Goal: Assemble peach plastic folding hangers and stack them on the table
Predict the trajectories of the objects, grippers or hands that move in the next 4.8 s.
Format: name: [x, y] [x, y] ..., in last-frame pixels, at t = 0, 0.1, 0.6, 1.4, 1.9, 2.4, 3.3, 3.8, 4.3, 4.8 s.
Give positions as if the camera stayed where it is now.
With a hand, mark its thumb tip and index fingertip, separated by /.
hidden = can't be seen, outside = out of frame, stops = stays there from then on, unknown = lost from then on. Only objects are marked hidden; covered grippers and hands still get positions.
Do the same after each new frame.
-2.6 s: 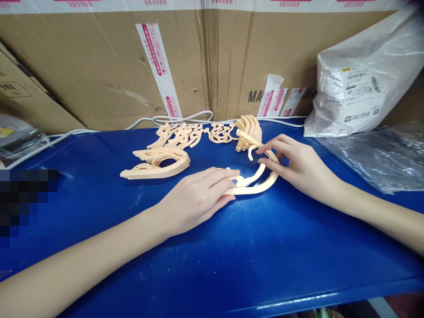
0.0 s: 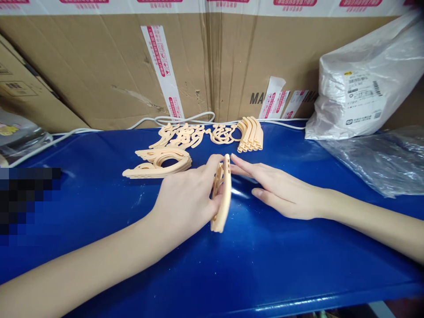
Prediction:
peach plastic folding hanger: [223, 194] [220, 194] [223, 199] [214, 182] [215, 184] [217, 189] [215, 185] [218, 182] stops
small peach plastic hanger clip: [232, 171] [232, 171] [232, 171] [232, 171] [232, 171] [238, 178] [267, 185] [261, 170] [261, 168] [260, 163]
left hand: [216, 185]/[221, 164] [215, 185]/[220, 163] [219, 181]/[213, 186] [212, 172]/[205, 178] [212, 174]/[211, 178] [209, 172]/[208, 176] [205, 171]/[205, 173] [238, 202]/[235, 197] [231, 193]/[229, 195] [233, 192]/[220, 198]
right hand: [253, 194]/[231, 159] [248, 194]/[229, 158] [240, 191]/[227, 161] [248, 189]/[228, 182] [248, 182]/[235, 161] [248, 185]/[241, 177] [260, 173]/[258, 173] [266, 171]/[256, 173] [252, 172]/[254, 169] [261, 170]/[265, 172]

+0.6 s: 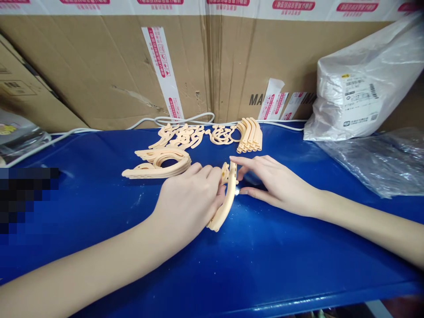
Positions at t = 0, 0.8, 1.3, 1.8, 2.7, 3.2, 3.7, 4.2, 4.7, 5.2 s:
peach plastic folding hanger: [224, 198] [215, 182] [216, 184] [218, 189] [216, 185] [219, 182] [219, 181] [220, 180] stops
small peach plastic hanger clip: [237, 186] [237, 186] [237, 186] [238, 178] [266, 185] [261, 170] [260, 168] [260, 163] [256, 176] [257, 177]
left hand: [220, 180]/[214, 186] [213, 172]/[206, 178] [213, 174]/[212, 178] [210, 172]/[209, 176] [206, 171]/[206, 173] [238, 201]/[235, 196] [231, 193]/[230, 195] [233, 191]/[221, 197] [234, 190]/[222, 195] [235, 190]/[227, 195]
right hand: [240, 191]/[228, 161] [248, 188]/[229, 181] [248, 182]/[235, 161] [248, 185]/[241, 177] [260, 173]/[258, 173] [266, 171]/[256, 173] [252, 172]/[254, 169] [261, 169]/[265, 172] [256, 180]/[253, 187] [254, 178]/[263, 193]

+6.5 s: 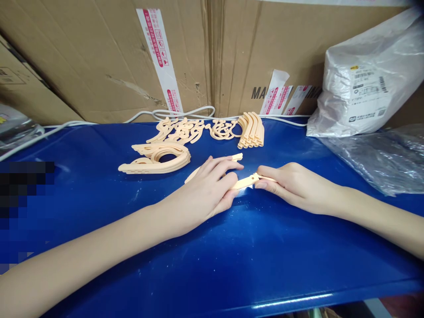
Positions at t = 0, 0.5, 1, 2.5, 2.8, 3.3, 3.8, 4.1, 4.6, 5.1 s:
peach plastic folding hanger: [224, 178] [227, 180] [227, 181] [226, 182] [226, 182] [228, 184] [229, 183] [227, 185] [225, 192] [222, 194]
small peach plastic hanger clip: [264, 178] [265, 182] [264, 184] hidden hidden [267, 192] [269, 193] [268, 196] [260, 198] [256, 196]
left hand: [237, 190]/[235, 196] [239, 190]/[236, 196] [238, 193]/[234, 198] [238, 195]/[235, 200] [239, 195]/[236, 202] [238, 197]/[235, 205] [242, 200]/[232, 208] [229, 179]/[235, 183] [221, 171]/[228, 171] [215, 168]/[216, 168]
right hand: [254, 185]/[270, 191] [255, 188]/[266, 192] [255, 191]/[267, 189] [255, 192]/[269, 187] [254, 191]/[267, 187] [255, 194]/[271, 189] [257, 197]/[270, 191] [257, 208]/[264, 198] [263, 217]/[256, 218] [278, 196]/[269, 215]

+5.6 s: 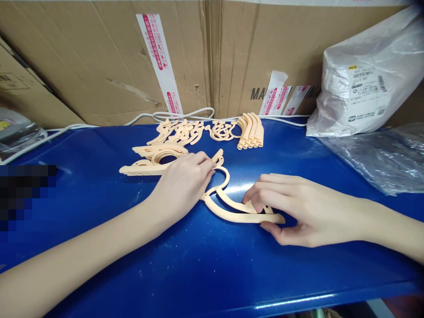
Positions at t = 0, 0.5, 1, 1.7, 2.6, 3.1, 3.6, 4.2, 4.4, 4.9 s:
peach plastic folding hanger: [222, 194] [222, 191] [227, 192] [232, 195] [246, 196] [252, 196] [250, 193] [245, 178] [245, 174] [246, 172]
small peach plastic hanger clip: [241, 206] [249, 204] [243, 203] [236, 202] [255, 194] [259, 189] [244, 180] [238, 165] [239, 160] [238, 158]
left hand: [212, 170]/[214, 170] [213, 169]/[215, 170] [221, 177]/[225, 176] [225, 184]/[233, 185] [224, 188]/[240, 172] [225, 196]/[245, 172] [246, 218]/[245, 169] [240, 199]/[241, 156] [240, 195]/[241, 157] [243, 199]/[243, 153]
right hand: [266, 221]/[261, 220] [266, 210]/[263, 219] [265, 204]/[250, 206] [263, 193]/[251, 196] [264, 176]/[264, 175] [259, 183]/[262, 183] [257, 196]/[249, 186] [264, 166]/[258, 166] [265, 163]/[272, 175] [265, 162]/[277, 177]

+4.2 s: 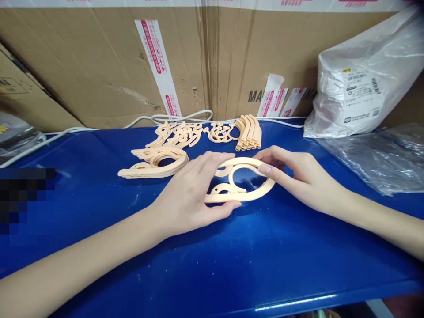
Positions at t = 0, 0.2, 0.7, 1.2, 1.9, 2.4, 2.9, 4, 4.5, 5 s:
peach plastic folding hanger: [240, 181] [240, 177] [240, 175] [237, 175] [156, 152] [156, 152] [157, 155] stops
left hand: [236, 201]/[236, 160] [236, 198]/[236, 160] [238, 202]/[238, 157] [231, 197]/[239, 158] [154, 162]/[160, 121] [148, 162]/[157, 129] [150, 165]/[162, 135] [152, 166]/[165, 136] [152, 168]/[166, 138] [143, 171]/[159, 138]
right hand: [259, 169]/[254, 168] [259, 166]/[267, 178] [259, 165]/[271, 179] [256, 173]/[269, 183] [250, 188]/[239, 176] [256, 188]/[244, 178] stops

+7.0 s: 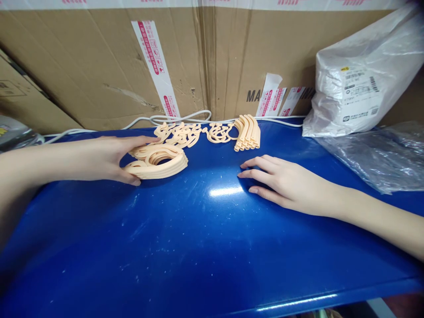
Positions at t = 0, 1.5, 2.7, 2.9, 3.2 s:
right hand: [251, 189]/[240, 179] [252, 189]/[240, 179] [252, 189]/[240, 179] [253, 187]/[240, 176] [266, 146]/[259, 134]

